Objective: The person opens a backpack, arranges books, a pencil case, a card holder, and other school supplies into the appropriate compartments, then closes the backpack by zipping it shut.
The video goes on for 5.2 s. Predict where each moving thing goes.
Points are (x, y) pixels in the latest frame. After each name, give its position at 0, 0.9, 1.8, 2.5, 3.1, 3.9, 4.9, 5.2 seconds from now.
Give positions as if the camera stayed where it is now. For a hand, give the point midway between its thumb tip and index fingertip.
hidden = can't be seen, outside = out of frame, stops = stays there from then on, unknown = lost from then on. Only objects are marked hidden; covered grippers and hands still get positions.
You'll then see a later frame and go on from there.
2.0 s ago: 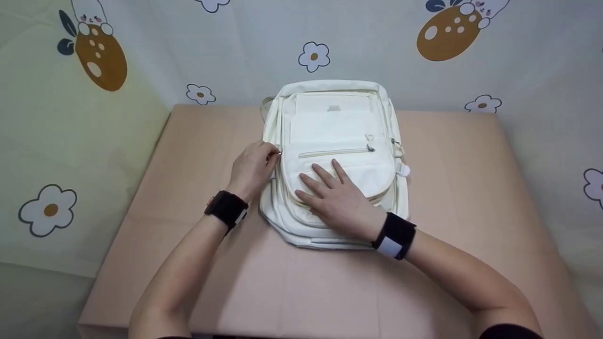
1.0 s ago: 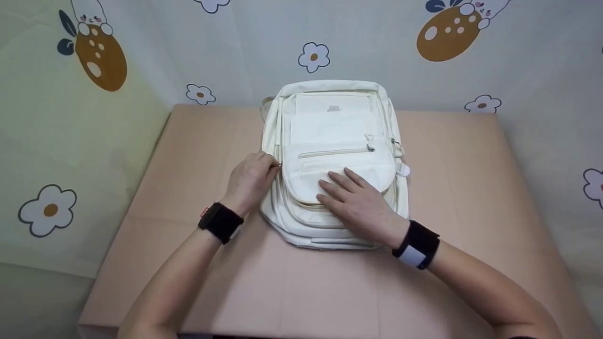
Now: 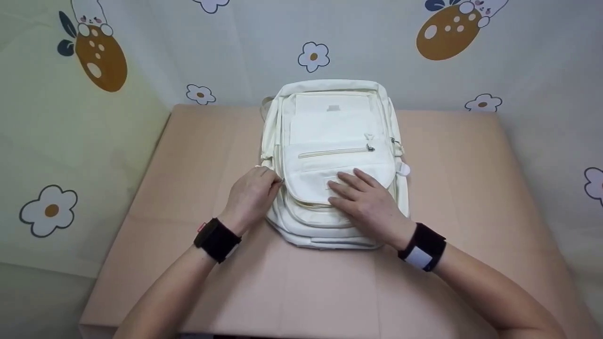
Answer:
left hand: (276, 185) (275, 188) (283, 203) (283, 205) (284, 207) (299, 212) stops
right hand: (332, 204) (357, 199) (361, 201) (370, 198) (377, 196) (375, 196) (357, 203) (357, 203)

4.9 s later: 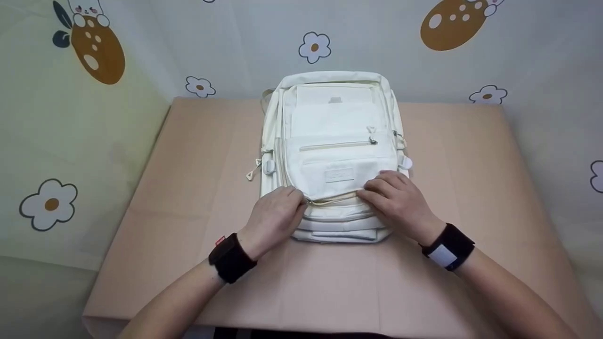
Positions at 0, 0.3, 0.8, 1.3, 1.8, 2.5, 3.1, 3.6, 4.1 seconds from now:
left hand: (300, 206) (304, 207) (324, 206) (323, 206) (324, 206) (345, 204) (319, 199) (310, 198) (310, 198)
right hand: (358, 197) (359, 197) (360, 197) (379, 190) (383, 188) (381, 188) (381, 188) (375, 195) (359, 207)

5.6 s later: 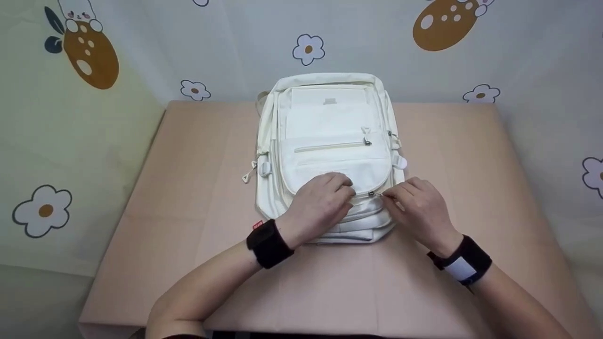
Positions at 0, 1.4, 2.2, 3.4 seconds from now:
left hand: (346, 200) (343, 193) (373, 185) unknown
right hand: (381, 199) (396, 176) (393, 184) unknown

